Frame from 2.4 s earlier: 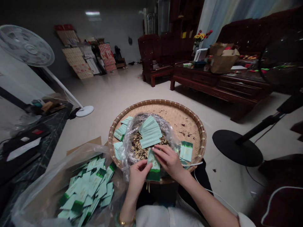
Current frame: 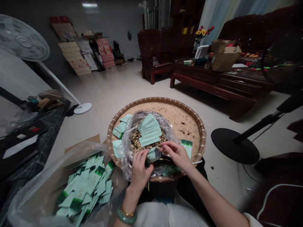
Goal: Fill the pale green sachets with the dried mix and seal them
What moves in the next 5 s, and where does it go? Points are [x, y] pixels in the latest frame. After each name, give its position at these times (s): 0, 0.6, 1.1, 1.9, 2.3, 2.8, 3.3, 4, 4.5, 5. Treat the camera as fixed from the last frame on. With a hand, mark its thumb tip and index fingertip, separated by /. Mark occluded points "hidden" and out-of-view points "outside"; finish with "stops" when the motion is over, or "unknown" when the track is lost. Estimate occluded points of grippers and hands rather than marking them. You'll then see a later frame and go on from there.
pale green sachet: [153, 155] [147, 154] [147, 154] [147, 151] [146, 150] [145, 151] [141, 150] [141, 150] [142, 150] [145, 151]
left hand: [148, 161]/[150, 150] [146, 159]/[144, 148] [146, 159]/[144, 148] [146, 158]/[145, 146] [148, 155]/[145, 144] [147, 154]/[143, 144] [143, 153]/[137, 144] [143, 154]/[138, 144] [143, 154]/[139, 144] [146, 154]/[143, 143]
right hand: [163, 147]/[159, 146] [165, 150]/[157, 143] [164, 147]/[158, 146] [158, 137]/[158, 135] [148, 141]/[145, 139] [149, 145]/[143, 140] [160, 147]/[158, 148] [157, 146]/[154, 142] [159, 142]/[156, 140] [150, 144]/[145, 142]

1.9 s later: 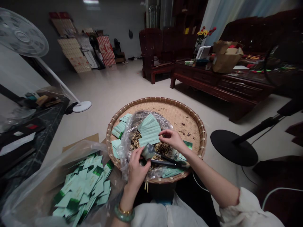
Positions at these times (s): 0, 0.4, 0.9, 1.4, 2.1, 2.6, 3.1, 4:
pale green sachet: [147, 153] [146, 152] [145, 152] [141, 151] [141, 151] [142, 151] [145, 152] [144, 152]
left hand: [146, 159]/[145, 147] [148, 156]/[145, 145] [147, 156]/[143, 145] [143, 155]/[137, 145] [143, 155]/[138, 145] [143, 155]/[139, 145] [146, 156]/[143, 144] [145, 157]/[143, 145]
right hand: [159, 138]/[159, 136] [148, 142]/[146, 140] [150, 146]/[144, 142] [160, 148]/[158, 149] [157, 147]/[154, 143] [160, 143]/[156, 141] [151, 145]/[146, 143] [149, 145]/[145, 144]

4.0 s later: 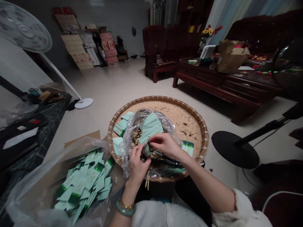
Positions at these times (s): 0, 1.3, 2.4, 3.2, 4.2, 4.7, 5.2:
pale green sachet: [146, 150] [145, 151] [150, 156] [147, 155] [156, 163] [151, 151] [153, 160]
left hand: [147, 155]/[145, 143] [148, 154]/[141, 142] [147, 150]/[150, 151] [155, 161]/[152, 156] [158, 174]/[157, 162] [154, 160]/[152, 156] [149, 149]/[147, 151]
right hand: [151, 144]/[148, 143] [152, 148]/[147, 143] [153, 147]/[156, 149] [158, 157]/[154, 154] [160, 170]/[168, 169] [157, 150]/[157, 143] [153, 149]/[157, 155]

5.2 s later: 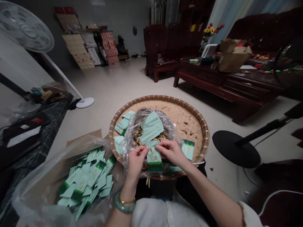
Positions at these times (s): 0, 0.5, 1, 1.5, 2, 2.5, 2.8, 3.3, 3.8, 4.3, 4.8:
black handheld heat sealer: [165, 157] [165, 157] [165, 157] [165, 157] [165, 157] [165, 157] [165, 157] [165, 157] [162, 153] [163, 148] [160, 147]
pale green sachet: [154, 158] [153, 161] [151, 158] [149, 157] [152, 162] [149, 158] [149, 158] [147, 160] [145, 155] [143, 155] [148, 159]
left hand: [150, 147]/[148, 149] [150, 149]/[149, 150] [156, 157]/[155, 154] [152, 160]/[151, 151] [149, 165]/[152, 150] [151, 162]/[150, 146] [151, 161]/[145, 144] [152, 164]/[149, 150] [148, 156]/[148, 152] [146, 157]/[146, 152] [153, 160]/[152, 156]
right hand: [154, 147]/[158, 153] [152, 147]/[160, 154] [150, 146]/[157, 153] [159, 153]/[157, 157] [159, 162]/[159, 164] [155, 157]/[155, 157] [157, 152]/[155, 153] [161, 173]/[152, 150] [157, 157]/[157, 144] [159, 156]/[159, 143] [155, 152]/[152, 147]

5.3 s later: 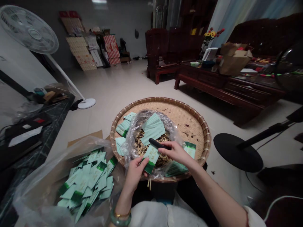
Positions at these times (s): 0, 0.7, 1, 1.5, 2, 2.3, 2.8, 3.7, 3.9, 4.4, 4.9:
black handheld heat sealer: [163, 146] [164, 147] [165, 146] [169, 143] [168, 147] [166, 149] [164, 153] stops
pale green sachet: [151, 158] [151, 158] [152, 158] [145, 152] [157, 159] [156, 162] hidden hidden hidden hidden hidden
pale green sachet: hidden hidden hidden hidden hidden [153, 136] [147, 138] [150, 154] [151, 155] [152, 156] [155, 159]
left hand: [150, 158]/[152, 160] [151, 158]/[150, 162] [149, 158]/[149, 164] [138, 155]/[140, 163] [148, 161]/[147, 172] [150, 162]/[148, 173] [123, 156]/[124, 148] [150, 158]/[147, 158] [151, 159]/[147, 158] [149, 159]/[147, 160] [148, 160]/[150, 155]
right hand: [158, 150]/[156, 148] [160, 151]/[159, 148] [161, 151]/[159, 149] [165, 146]/[165, 145] [163, 142]/[160, 144] [159, 142]/[165, 151] [156, 137]/[154, 133] [162, 151]/[158, 141] [163, 152]/[159, 144] [162, 151]/[161, 154] [156, 161]/[155, 162]

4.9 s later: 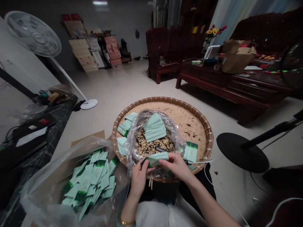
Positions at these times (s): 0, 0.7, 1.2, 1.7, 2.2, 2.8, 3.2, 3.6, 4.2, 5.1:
pale green sachet: [156, 159] [159, 157] [155, 156] [148, 156] [144, 156] [144, 157] [145, 157] [145, 157] [143, 156] [145, 148]
left hand: [149, 160]/[151, 155] [154, 164]/[158, 150] [152, 162]/[155, 151] [149, 160]/[146, 150] [146, 159]/[142, 150] [146, 159]/[142, 150] [148, 160]/[144, 150] [147, 160]/[143, 150] [146, 158]/[141, 149] [147, 152]/[143, 142]
right hand: [157, 161]/[156, 162] [158, 156]/[160, 165] [159, 150]/[160, 162] [150, 142]/[143, 136] [151, 140]/[148, 136] [146, 143]/[137, 138] [145, 144]/[138, 139] [143, 144]/[139, 141] [144, 141]/[143, 137] [152, 141]/[144, 139]

